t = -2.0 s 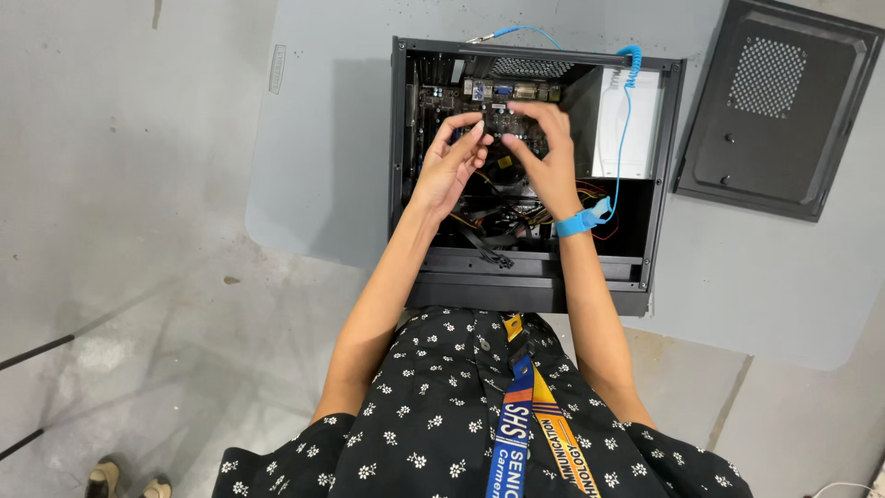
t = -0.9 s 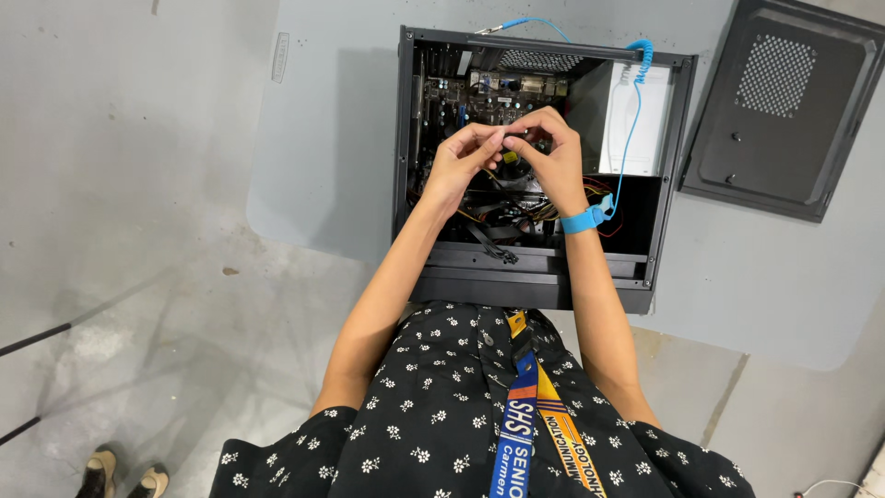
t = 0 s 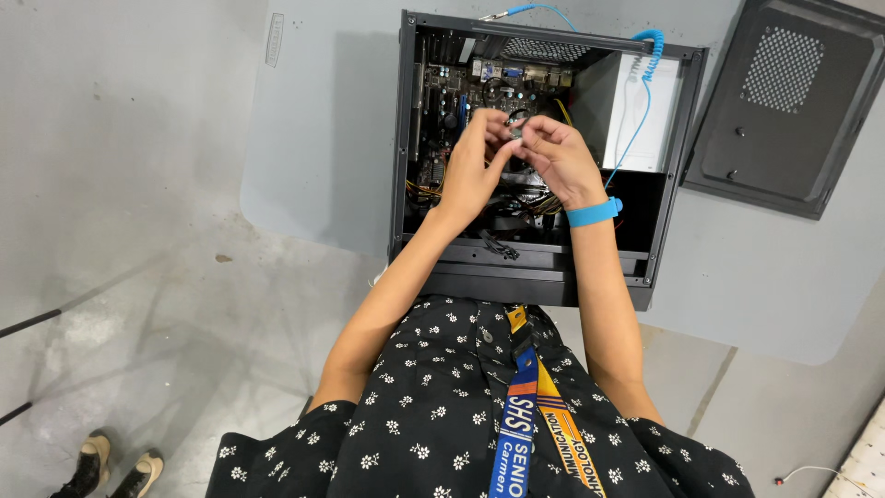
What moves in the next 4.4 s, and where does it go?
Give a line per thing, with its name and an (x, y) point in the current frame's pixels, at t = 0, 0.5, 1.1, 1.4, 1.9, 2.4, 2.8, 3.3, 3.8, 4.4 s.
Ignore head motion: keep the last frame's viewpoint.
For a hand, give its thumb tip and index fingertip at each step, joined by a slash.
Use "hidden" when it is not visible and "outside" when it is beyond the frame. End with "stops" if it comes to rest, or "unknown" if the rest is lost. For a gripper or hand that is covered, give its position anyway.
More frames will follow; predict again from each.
black cable with small connector: (516, 127) (537, 126) (548, 116) (532, 143) (514, 161) (487, 77) (450, 69) (470, 62) stops
left hand: (517, 143)/(505, 122) (496, 108)/(487, 74) (492, 115)/(496, 110) (483, 136)/(480, 134) (478, 72)/(519, 85) (483, 179)/(473, 162) (471, 214)/(465, 202) (460, 211)/(458, 202) stops
right hand: (519, 127)/(518, 127) (545, 122)/(532, 121) (554, 115)/(546, 108) (531, 146)/(522, 134) (514, 155)/(520, 160) (491, 80)/(495, 76) (435, 78)/(442, 75) (435, 80)/(437, 71) stops

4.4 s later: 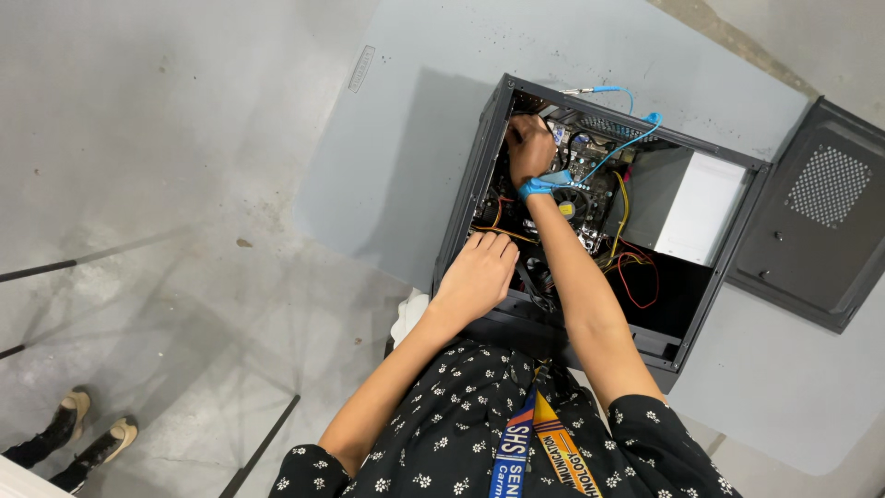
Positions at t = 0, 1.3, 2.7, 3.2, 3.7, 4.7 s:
black cable with small connector: (543, 120) (517, 126) (514, 128) (514, 125) hidden hidden

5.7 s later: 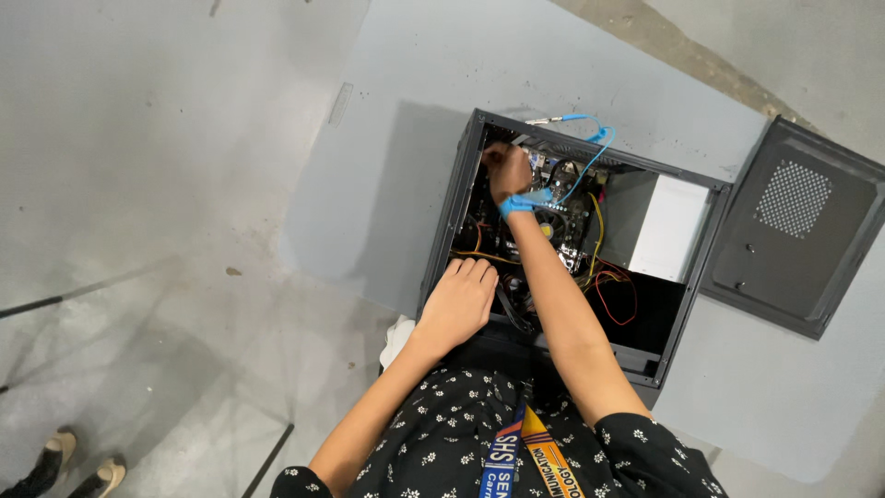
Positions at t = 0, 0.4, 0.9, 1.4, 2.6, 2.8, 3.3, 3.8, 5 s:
black cable with small connector: hidden (528, 170) (523, 159) (518, 149) (500, 144) (501, 144) hidden hidden hidden
right hand: (481, 157)/(482, 151) (521, 168)/(519, 164) (480, 157)/(484, 152) (483, 150)/(487, 144) (480, 159)/(483, 156) (480, 162)/(483, 157) (486, 155)/(483, 154) stops

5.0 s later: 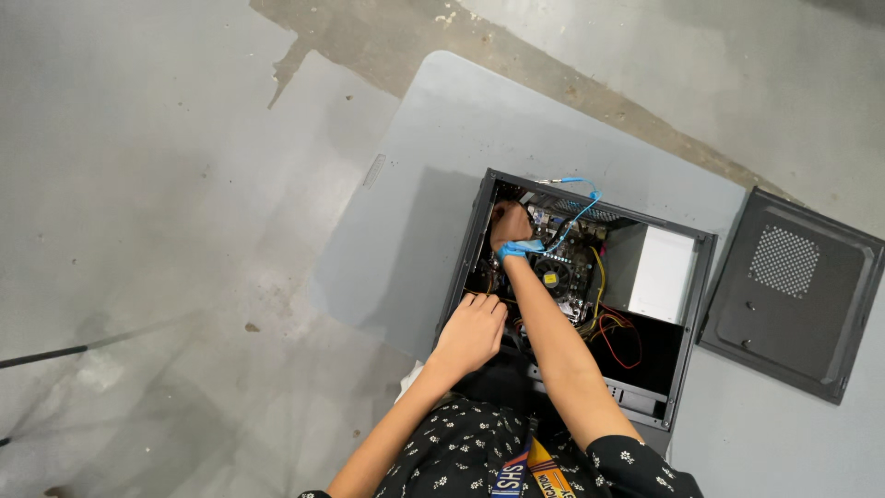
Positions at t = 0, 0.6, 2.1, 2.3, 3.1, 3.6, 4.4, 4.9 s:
black cable with small connector: hidden (524, 212) (556, 257) (550, 230) (513, 223) stops
left hand: (503, 316)/(499, 315) (503, 317)/(499, 316) (506, 316)/(497, 317) (506, 317)/(497, 317) (527, 283)/(529, 267) (526, 285)/(525, 272) (508, 269)/(518, 264) (526, 285)/(536, 276)
right hand: (495, 214)/(492, 212) (493, 215)/(493, 214) (541, 255)/(543, 234) (537, 231)/(547, 223) (519, 271)/(512, 258) (524, 288)/(520, 235) (789, 293)/(762, 283) (526, 291)/(527, 281)

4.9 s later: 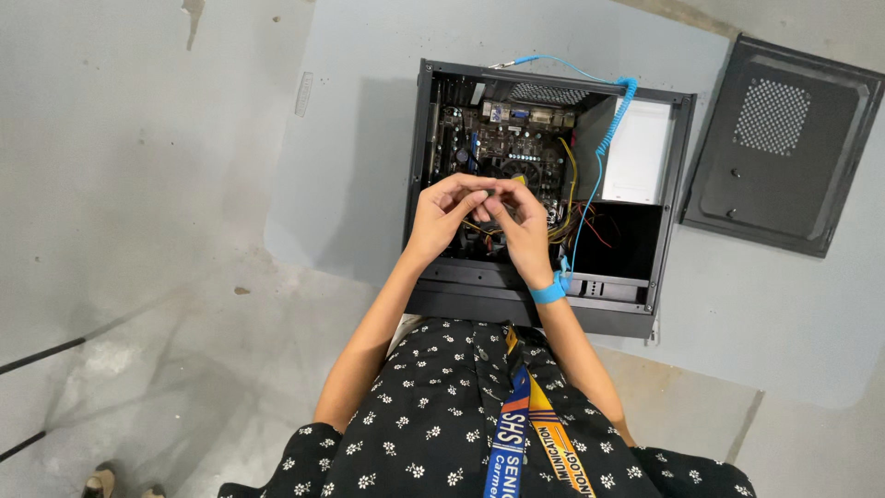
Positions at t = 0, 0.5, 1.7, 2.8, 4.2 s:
left hand: (485, 190)/(494, 178) (495, 203)/(498, 184) (487, 207)/(494, 210) (488, 191)/(493, 187) (491, 198)/(489, 187)
right hand: (487, 198)/(486, 186) (492, 193)/(488, 191) (489, 207)/(508, 187) (502, 189)/(503, 190) (499, 206)/(494, 199)

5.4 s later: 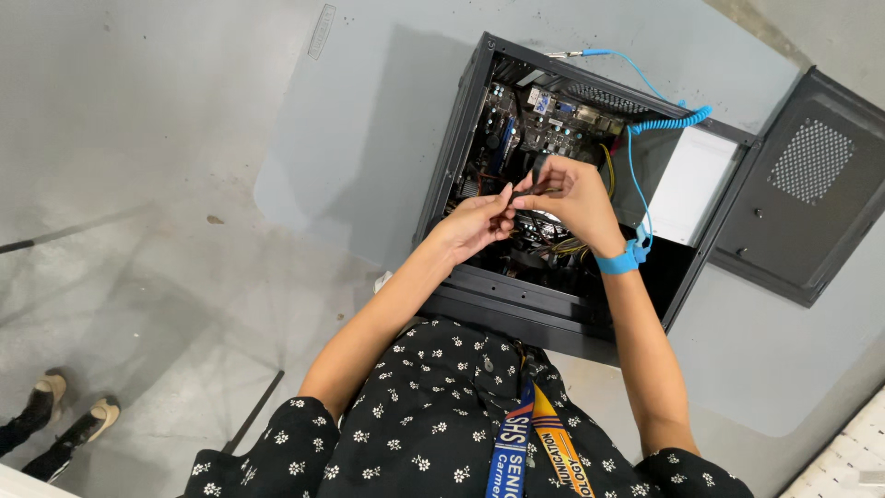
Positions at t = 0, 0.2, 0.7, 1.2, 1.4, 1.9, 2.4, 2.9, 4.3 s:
black cable with small connector: (526, 188) (522, 183) (490, 129) (484, 138) (485, 141) (477, 147) stops
left hand: (511, 188)/(518, 207) (497, 184)/(510, 197) (501, 223)/(478, 202) (503, 223)/(482, 202) (504, 226)/(483, 204) (505, 230)/(485, 210) stops
right hand: (511, 208)/(527, 187) (509, 194)/(527, 177) (470, 134)/(488, 110) (460, 148)/(475, 130) (460, 149)/(475, 131) (458, 155)/(469, 133) (462, 158)/(470, 133) (460, 157)/(467, 129) (457, 155)/(465, 141)

